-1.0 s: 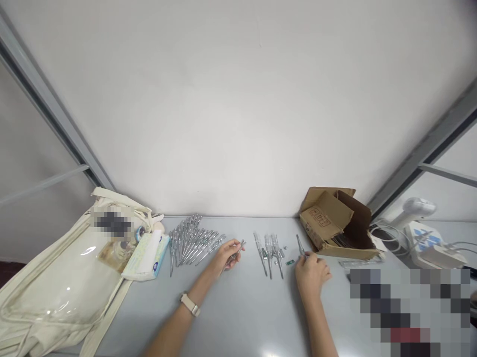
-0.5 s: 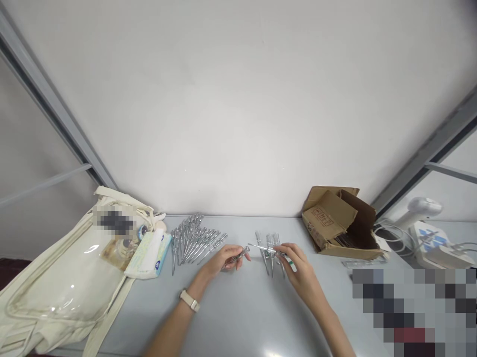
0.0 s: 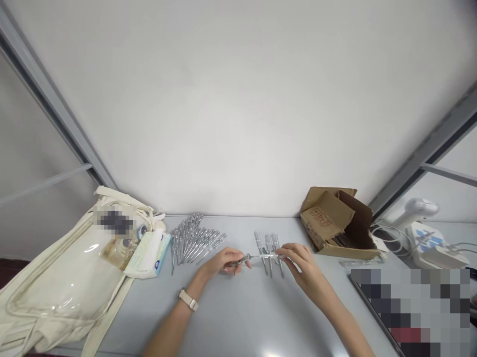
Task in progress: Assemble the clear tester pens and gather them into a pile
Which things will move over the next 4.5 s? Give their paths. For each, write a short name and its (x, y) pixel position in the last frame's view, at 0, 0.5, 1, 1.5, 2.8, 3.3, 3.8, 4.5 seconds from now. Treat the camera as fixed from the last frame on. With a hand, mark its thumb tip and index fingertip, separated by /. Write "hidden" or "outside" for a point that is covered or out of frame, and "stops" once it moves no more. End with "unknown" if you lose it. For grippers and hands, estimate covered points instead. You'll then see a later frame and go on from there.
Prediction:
clear tester screwdriver: (274, 256) (274, 257) (275, 261) (277, 266) (313, 258) stops
clear tester pen: (238, 262) (238, 264) (238, 268) (240, 271) (219, 246) (217, 250) stops
clear tester pen: (261, 252) (261, 252) (261, 252) (261, 252) (261, 252) (250, 256) (241, 264) (238, 263)
left hand: (245, 255)/(251, 268) (246, 259)/(251, 270) (248, 263)/(252, 271) (250, 270)/(254, 276) (226, 242)/(230, 237) (237, 248)/(243, 247) (241, 252)/(244, 254) (238, 252)/(243, 251)
right hand: (286, 257)/(276, 253) (287, 258)/(276, 254) (287, 260)/(276, 257) (289, 265)/(279, 265) (279, 265)/(278, 263) (256, 273)/(256, 279) (268, 239)/(264, 241) (264, 257)/(268, 254)

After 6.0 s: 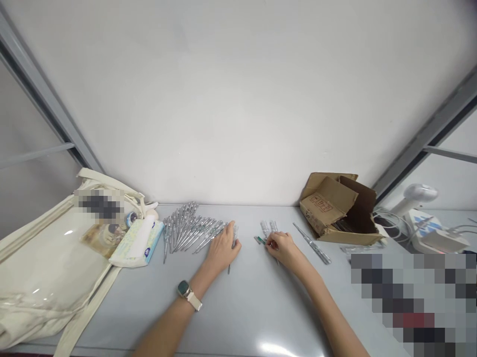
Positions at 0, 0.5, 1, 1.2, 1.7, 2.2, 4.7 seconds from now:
clear tester pen: (233, 246) (231, 244) (241, 263) (237, 260) (228, 248) (218, 242) (222, 243)
small green circuit board: (259, 240) (258, 234) (258, 231) (253, 233) (247, 239) (231, 225) (241, 233)
small metal insert: (254, 240) (254, 240) hidden hidden hidden (240, 229) hidden
left hand: (236, 240)/(235, 224) (235, 236)/(234, 231) (255, 258)/(257, 257) (251, 248)/(251, 248) (249, 233)/(240, 239) (232, 222)/(225, 229) (239, 230)/(235, 234)
right hand: (270, 244)/(268, 247) (268, 239)/(267, 241) (266, 236)/(266, 239) (262, 238)/(261, 241) (257, 242)/(256, 244) (249, 234)/(242, 228) (248, 230)/(246, 229)

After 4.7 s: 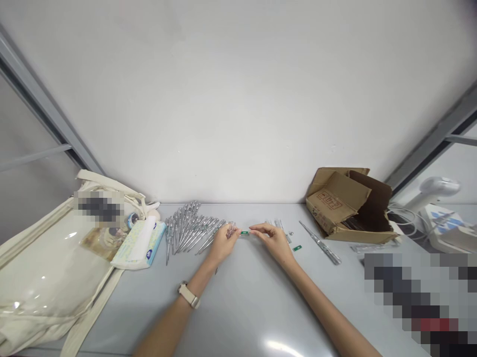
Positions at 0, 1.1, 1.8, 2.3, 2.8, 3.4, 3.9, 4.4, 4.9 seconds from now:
clear tester pen: (225, 243) (225, 240) (227, 234) (227, 236) (229, 238) (229, 238) (220, 233) (226, 238) (227, 240)
left hand: (243, 230)/(239, 234) (240, 226)/(238, 233) (233, 230)/(234, 235) (235, 236)/(236, 238) (239, 238)/(238, 241) (237, 236)/(238, 241) (230, 223)/(232, 231) (234, 236)/(235, 238) (236, 238)/(237, 242)
right hand: (252, 230)/(250, 229) (251, 232)/(247, 230) (257, 227)/(253, 224) (250, 234)/(245, 232) (248, 236)/(248, 237) (247, 237)/(243, 237) (250, 240)/(244, 235) (249, 234)/(245, 233) (247, 237)/(248, 236)

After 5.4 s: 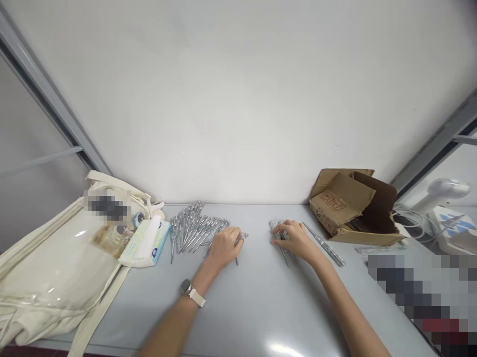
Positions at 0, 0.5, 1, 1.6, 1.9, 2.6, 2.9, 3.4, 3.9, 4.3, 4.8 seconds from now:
clear tester pen: (231, 238) (232, 240) (231, 240) (232, 240) (232, 240) (235, 246) (238, 252) (241, 247) (243, 245) (248, 241) (245, 238)
small clear end cap: (274, 234) (261, 236) (260, 237) (267, 244) (261, 238) (252, 245) (251, 250) (253, 245) (255, 245) (263, 240) (262, 238)
left hand: (236, 237)/(238, 241) (239, 238)/(240, 242) (239, 239)/(240, 243) (239, 239)/(240, 243) (240, 239)/(240, 243) (243, 246)/(242, 250) (246, 252)/(245, 254) (245, 248)/(250, 230) (251, 252)/(254, 234) (253, 239)/(251, 250) (255, 243)/(249, 241)
right hand: (273, 239)/(274, 236) (266, 240)/(263, 240) (260, 238)/(261, 242) (268, 246)/(269, 245) (264, 242)/(263, 242) (253, 246)/(256, 246) (253, 250)/(250, 247) (254, 244)/(245, 244) (259, 243)/(255, 246) (266, 236)/(264, 240) (264, 235)/(255, 235)

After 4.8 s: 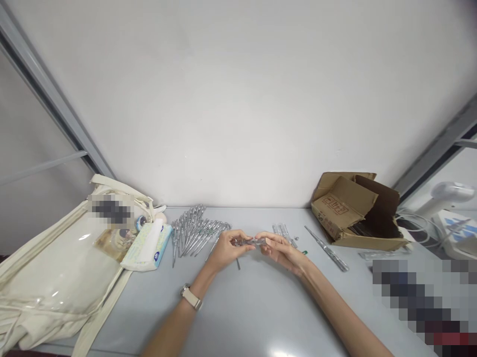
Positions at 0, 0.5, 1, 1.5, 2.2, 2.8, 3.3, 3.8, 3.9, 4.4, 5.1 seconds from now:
clear tester screwdriver: (327, 249) (327, 249) (327, 249) (327, 249) (327, 249) (327, 249) (327, 249) (327, 249) (328, 249) (274, 251) (277, 250)
clear tester pen: (247, 242) (248, 243) (247, 244) (248, 245) (248, 245) (248, 248) (245, 246) (233, 245) stops
left hand: (257, 247)/(252, 245) (257, 250)/(252, 248) (257, 249)/(250, 244) (255, 247)/(254, 251) (255, 246)/(250, 246) (256, 253)/(253, 252) (257, 252)/(250, 249) (239, 237)/(237, 247) stops
right hand: (266, 239)/(258, 239) (267, 242)/(255, 236) (264, 239)/(259, 244) (265, 246)/(259, 249) (265, 244)/(263, 249) (265, 248)/(258, 247) (262, 244)/(254, 239) (324, 244)/(328, 241) (325, 249)/(327, 246) (287, 259)/(275, 250) (288, 258)/(276, 249)

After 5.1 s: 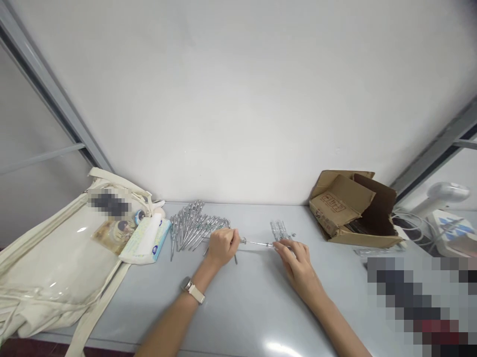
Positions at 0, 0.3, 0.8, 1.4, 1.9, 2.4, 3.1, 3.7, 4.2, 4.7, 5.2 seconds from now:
clear tester screwdriver: (274, 245) (271, 246) (271, 249) (316, 240) (311, 238) (308, 232) stops
clear tester pen: (228, 240) (228, 241) (228, 242) (235, 239) (229, 234) (215, 238) stops
clear tester pen: (276, 234) (276, 234) (276, 234) (276, 234) (276, 234) (276, 234) (264, 244) (263, 247) (258, 243) (260, 237) (254, 245)
left hand: (235, 231)/(234, 246) (235, 231)/(233, 246) (235, 233)/(233, 245) (242, 219)/(244, 224) (240, 235)/(242, 223) (235, 239)/(242, 227) (247, 244)/(262, 236) (252, 251)/(267, 248) (253, 250)/(258, 256) (254, 248)/(257, 244) (254, 253)/(252, 242)
right hand: (284, 254)/(272, 244) (287, 255)/(272, 245) (282, 255)/(271, 247) (316, 243)/(314, 231) (312, 248)/(307, 240) (298, 243)/(297, 241) (271, 261)/(272, 260) (285, 248)/(285, 247) (287, 243)/(285, 241) (285, 236)/(284, 236) (290, 240)/(284, 239)

